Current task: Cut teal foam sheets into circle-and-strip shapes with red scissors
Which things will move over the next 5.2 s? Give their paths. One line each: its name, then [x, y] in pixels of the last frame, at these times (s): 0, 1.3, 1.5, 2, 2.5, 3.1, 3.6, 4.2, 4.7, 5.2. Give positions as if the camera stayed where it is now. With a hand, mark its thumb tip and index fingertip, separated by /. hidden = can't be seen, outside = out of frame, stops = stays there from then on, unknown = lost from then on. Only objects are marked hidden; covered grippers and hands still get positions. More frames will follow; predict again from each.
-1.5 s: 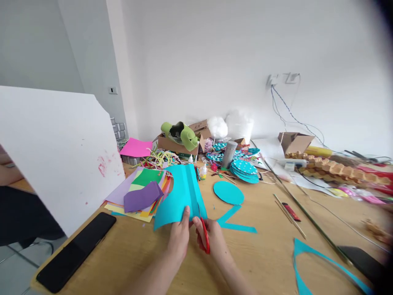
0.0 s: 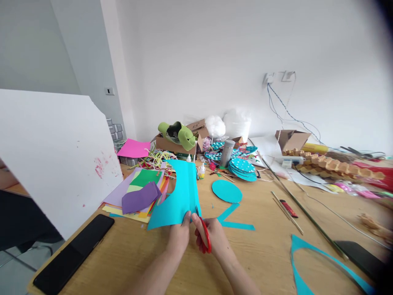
teal foam sheet with curved cutout: [182, 194] [184, 196] [184, 196] [184, 196] [185, 195] [187, 196] [187, 197] [188, 197] [190, 198] [192, 198]
red-handled scissors: [203, 228] [205, 226] [204, 226] [204, 225] [204, 224] [206, 222] [207, 222] [207, 223] [209, 221] [210, 220]
left hand: [191, 209]/[190, 213] [194, 210]/[194, 212] [194, 210]/[195, 214] [195, 210]/[195, 214] [194, 210]/[195, 215] [196, 212]/[194, 210] [197, 213]/[193, 208] [197, 212]/[195, 211] [199, 215]/[193, 208] [200, 218]/[194, 209]
right hand: [191, 215]/[197, 238] [195, 212]/[198, 233] [195, 212]/[197, 233] [194, 213]/[198, 232] [195, 212]/[197, 230] [196, 210]/[199, 229] [197, 210]/[201, 229] [197, 210]/[201, 226] [197, 210]/[203, 227] [200, 207]/[204, 226]

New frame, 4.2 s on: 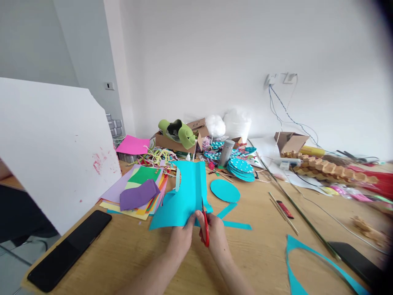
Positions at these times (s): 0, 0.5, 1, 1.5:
left hand: [195, 211]/[193, 209] [198, 214]/[192, 206] [198, 217]/[192, 207] [201, 218]/[194, 208]

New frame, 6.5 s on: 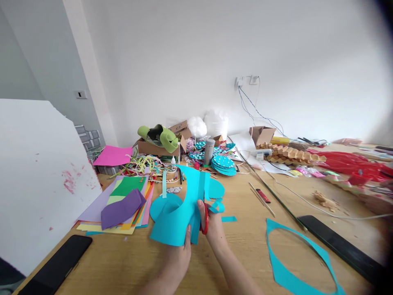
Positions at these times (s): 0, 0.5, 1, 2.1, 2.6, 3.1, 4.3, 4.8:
teal foam sheet with curved cutout: [189, 206] [190, 207] hidden [194, 210] [194, 210] [196, 211] hidden hidden
red-handled scissors: [206, 211] [207, 211] [208, 210] hidden [214, 209] [216, 207] [221, 206] [222, 204]
long teal foam strip: [216, 206] [218, 205] hidden [232, 218] [233, 219] [237, 220] hidden hidden

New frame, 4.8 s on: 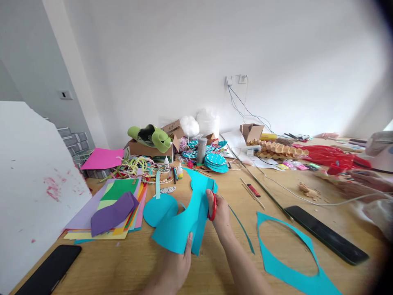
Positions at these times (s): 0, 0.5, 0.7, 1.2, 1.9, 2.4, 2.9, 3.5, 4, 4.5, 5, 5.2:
teal foam sheet with curved cutout: hidden hidden [193, 213] [193, 213] [194, 214] [194, 214] [194, 213] [195, 213] [185, 204] [182, 198] [158, 189] [149, 193]
red-handled scissors: [214, 202] [215, 201] [214, 201] [212, 202] [214, 202] [215, 202] [215, 202] [216, 202] [208, 204] [205, 206] [193, 217] [184, 224]
long teal foam strip: hidden hidden [234, 219] [237, 217] [234, 218] [233, 224] [234, 221] [234, 222] [216, 214] stops
right hand: [206, 189]/[211, 205] [208, 189]/[212, 206] [207, 189]/[211, 206] [205, 190]/[212, 205] [207, 190]/[211, 206] [209, 189]/[213, 205] [207, 189]/[212, 205] [208, 188]/[213, 204] [196, 196]/[201, 205] [193, 202]/[198, 206] [181, 210]/[186, 220] [172, 221]/[182, 230]

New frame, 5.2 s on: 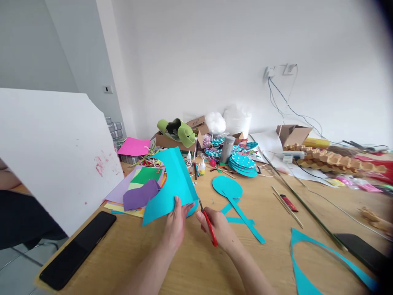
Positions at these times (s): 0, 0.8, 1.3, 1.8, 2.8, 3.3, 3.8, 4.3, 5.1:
teal foam sheet with curved cutout: [174, 184] [176, 185] [177, 184] [177, 185] [178, 186] [178, 186] [178, 188] [180, 186] [181, 189]
left hand: [177, 195]/[191, 199] [181, 196]/[195, 198] [182, 195]/[196, 198] [186, 197]/[197, 197] [186, 198]/[199, 201] [186, 197]/[199, 203] [187, 199]/[197, 204] [188, 200]/[196, 204] [191, 204]/[193, 201]

